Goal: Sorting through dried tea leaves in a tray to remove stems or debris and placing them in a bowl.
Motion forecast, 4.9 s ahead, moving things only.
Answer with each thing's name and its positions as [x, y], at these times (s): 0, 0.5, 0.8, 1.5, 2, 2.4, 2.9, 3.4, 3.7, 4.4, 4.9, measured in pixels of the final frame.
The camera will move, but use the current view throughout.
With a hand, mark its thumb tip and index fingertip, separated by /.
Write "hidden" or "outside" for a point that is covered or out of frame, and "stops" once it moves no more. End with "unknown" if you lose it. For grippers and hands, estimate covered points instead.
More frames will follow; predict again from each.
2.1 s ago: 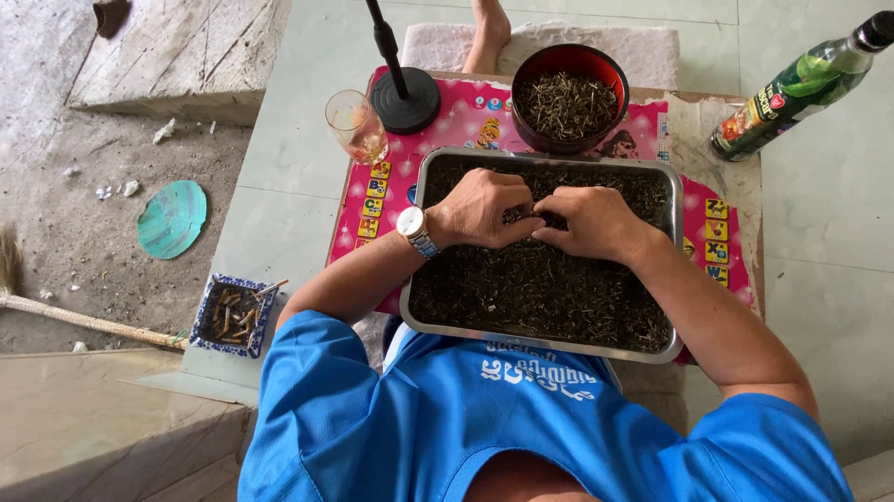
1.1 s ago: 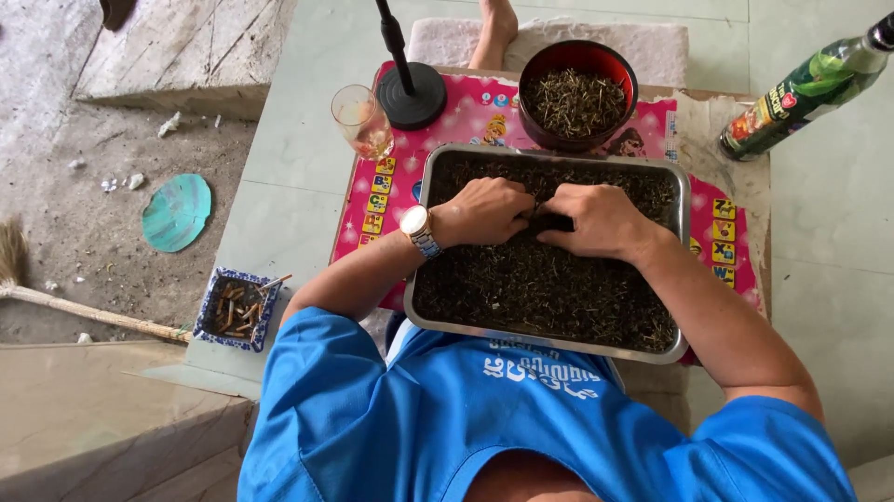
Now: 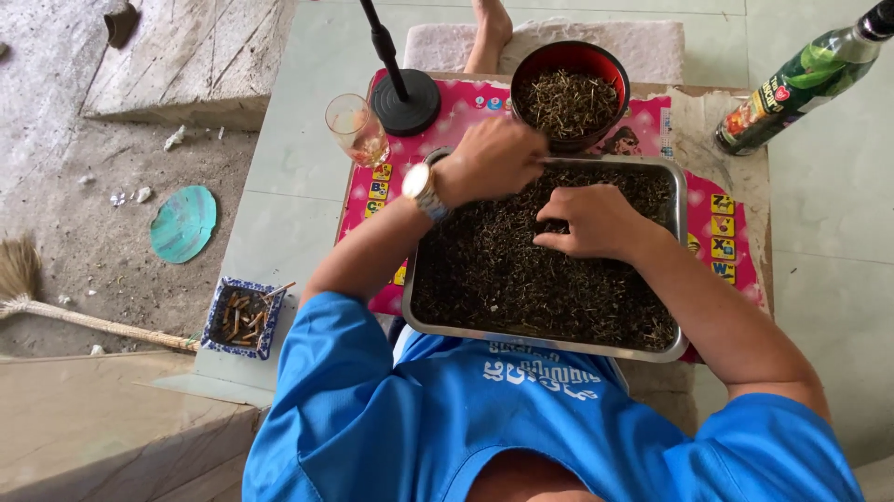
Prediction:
left hand: [535, 174]/[533, 164] [518, 217]/[514, 213] [510, 229]/[511, 221] [513, 210]/[504, 219] [531, 106]/[530, 124] [498, 263]/[505, 223] [500, 261]/[525, 224] [510, 192]/[506, 198] [516, 191]/[513, 195] [537, 104]/[539, 117] [503, 190]/[512, 192]
right hand: [540, 236]/[545, 218] [540, 229]/[547, 217] [546, 221]/[549, 216] [540, 237]/[545, 228] [549, 218]/[549, 214] [564, 149]/[566, 115] [566, 261]/[543, 225] [563, 206]/[561, 197] [571, 187]/[565, 189] [565, 220]/[573, 220] [579, 144]/[571, 145]

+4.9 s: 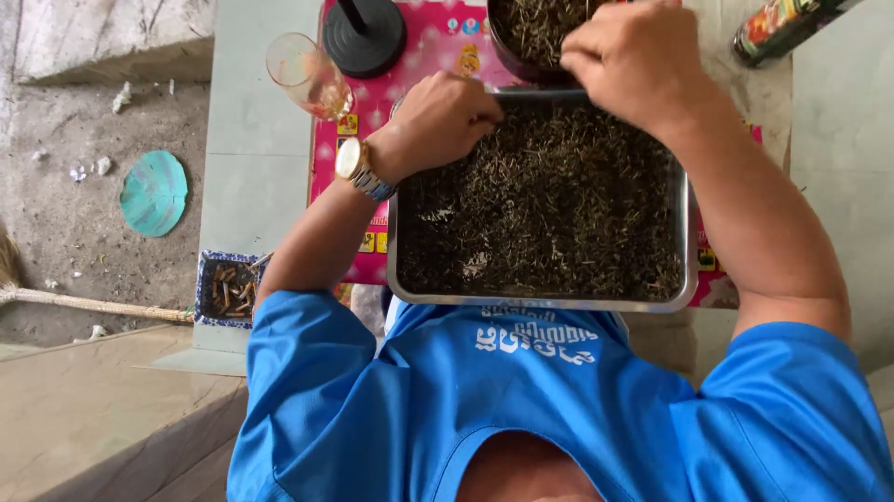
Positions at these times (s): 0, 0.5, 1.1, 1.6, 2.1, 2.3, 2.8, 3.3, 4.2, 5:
left hand: [485, 114]/[495, 115] [488, 124]/[488, 124] [493, 150]/[488, 148] [484, 131]/[480, 137] [520, 140]/[519, 134] [525, 142]/[523, 138] [536, 2]/[534, 25] [503, 165]/[510, 154] [497, 149]/[500, 157] [511, 186]/[517, 182]
right hand: [575, 42]/[564, 45] [572, 104]/[564, 106] [572, 1]/outside [583, 100]/[579, 94] [581, 112]/[585, 108] [563, 121]/[574, 111] [555, 145]/[554, 142] [574, 66]/[586, 81] [563, 160]/[561, 154] [557, 219]/[576, 204]

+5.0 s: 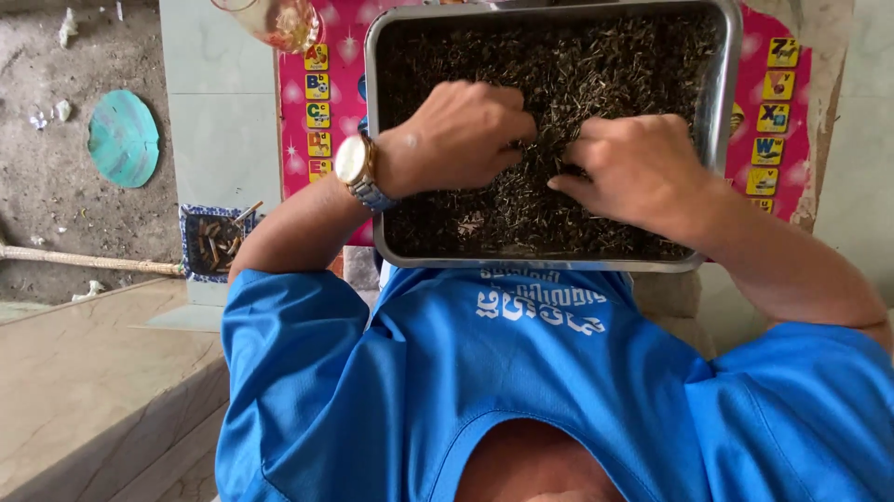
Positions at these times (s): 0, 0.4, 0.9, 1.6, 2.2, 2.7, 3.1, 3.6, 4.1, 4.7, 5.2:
left hand: [511, 139]/[518, 134] [531, 156]/[529, 154] [515, 164]/[518, 163] [545, 48]/[548, 27] [472, 111]/[482, 109] [485, 76]/[486, 79] [491, 96]/[481, 91] [490, 169]/[493, 141] [494, 133]/[478, 139] outside [472, 148]/[477, 95]
right hand: [563, 175]/[586, 155] [581, 140]/[591, 142] [553, 175]/[577, 180] [563, 168]/[553, 154] [569, 74]/[560, 73] [573, 136]/[568, 132] [569, 30]/[580, 39] [543, 157]/[543, 125] [556, 121]/[571, 123] [552, 120]/[571, 122] [579, 47]/[588, 7]

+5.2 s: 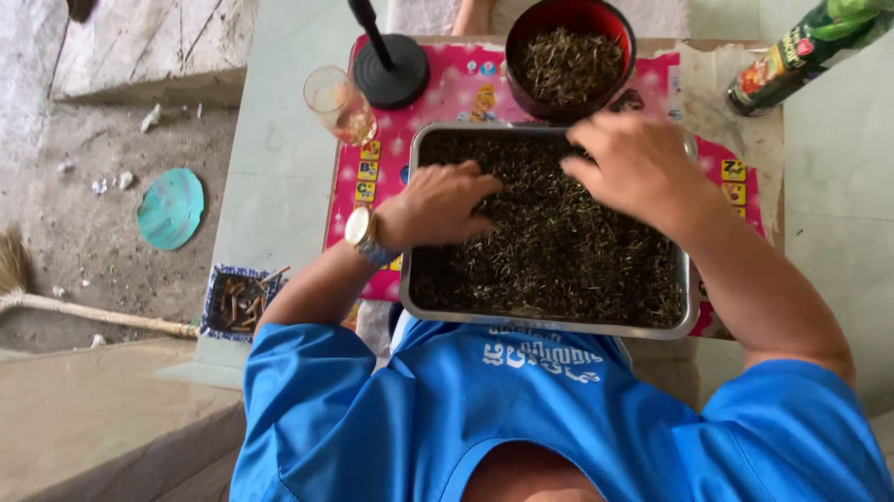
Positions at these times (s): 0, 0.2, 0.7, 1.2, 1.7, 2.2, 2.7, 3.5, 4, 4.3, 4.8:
left hand: [488, 225]/[495, 187] [483, 263]/[507, 194] [486, 184]/[495, 182] [506, 145]/[502, 152] [504, 165]/[500, 176] [555, 50]/[548, 68] [495, 191]/[503, 188] [546, 71]/[540, 90] [508, 186]/[511, 175] [498, 208]/[498, 197] [528, 185]/[514, 188]
right hand: [573, 159]/[578, 134] [596, 258]/[603, 175] [589, 181]/[568, 153] [563, 157]/[555, 154] [569, 180]/[577, 175] [594, 162]/[591, 151] [577, 184]/[569, 179] [573, 206]/[588, 206] [614, 124]/[617, 131] [596, 197]/[600, 189] [595, 211]/[607, 206]

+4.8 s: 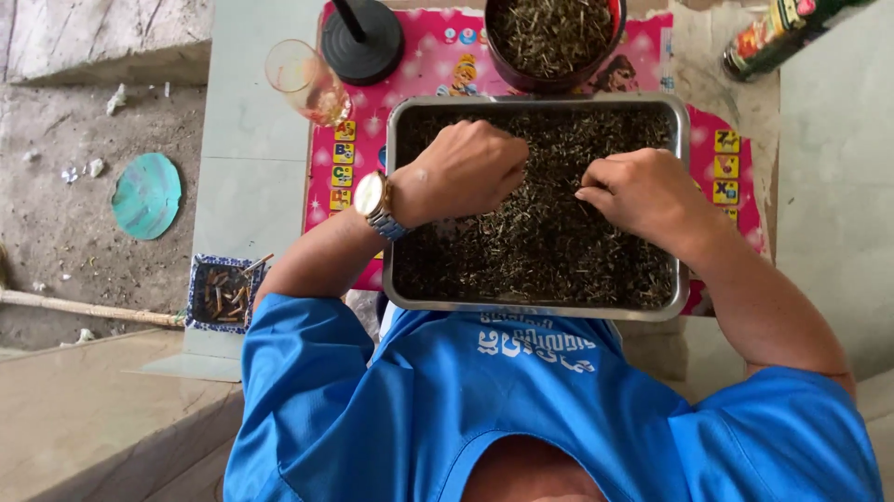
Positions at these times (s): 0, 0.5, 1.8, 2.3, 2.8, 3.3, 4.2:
lit white cigarette: [258, 264] [258, 264] [258, 264] [258, 264] [270, 263] [221, 273] hidden
left hand: [516, 169]/[501, 172] [533, 58]/[525, 49] [473, 219]/[472, 201] [287, 265]/[259, 255] [273, 266]/[273, 264] [225, 260]/[227, 267] outside
right hand: [586, 193]/[599, 188] [582, 87]/[587, 61] [561, 209]/[560, 193] [581, 203]/[578, 187] [521, 216]/[516, 171] [534, 207]/[526, 165] [524, 207]/[526, 176]

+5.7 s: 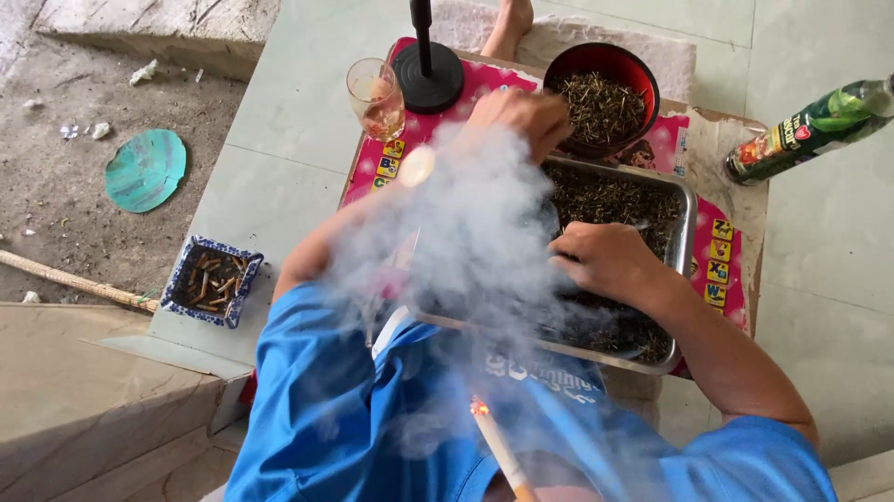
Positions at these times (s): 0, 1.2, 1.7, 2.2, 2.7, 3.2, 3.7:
lit white cigarette: [501, 449] [496, 436] [364, 342] [294, 292] [251, 262] [250, 262] [239, 257]
left hand: [558, 133]/[546, 130] [516, 449]/[538, 480] [131, 207]/[138, 221] [242, 272]/[242, 279] [260, 262]/[259, 261] [269, 257]/[262, 257] [247, 236]/[228, 238]
right hand: [559, 263]/[556, 253] [577, 210]/[574, 207] [604, 166]/[602, 133] [602, 230]/[598, 210] [564, 258]/[561, 244] [558, 263]/[560, 245] [550, 271]/[557, 253]

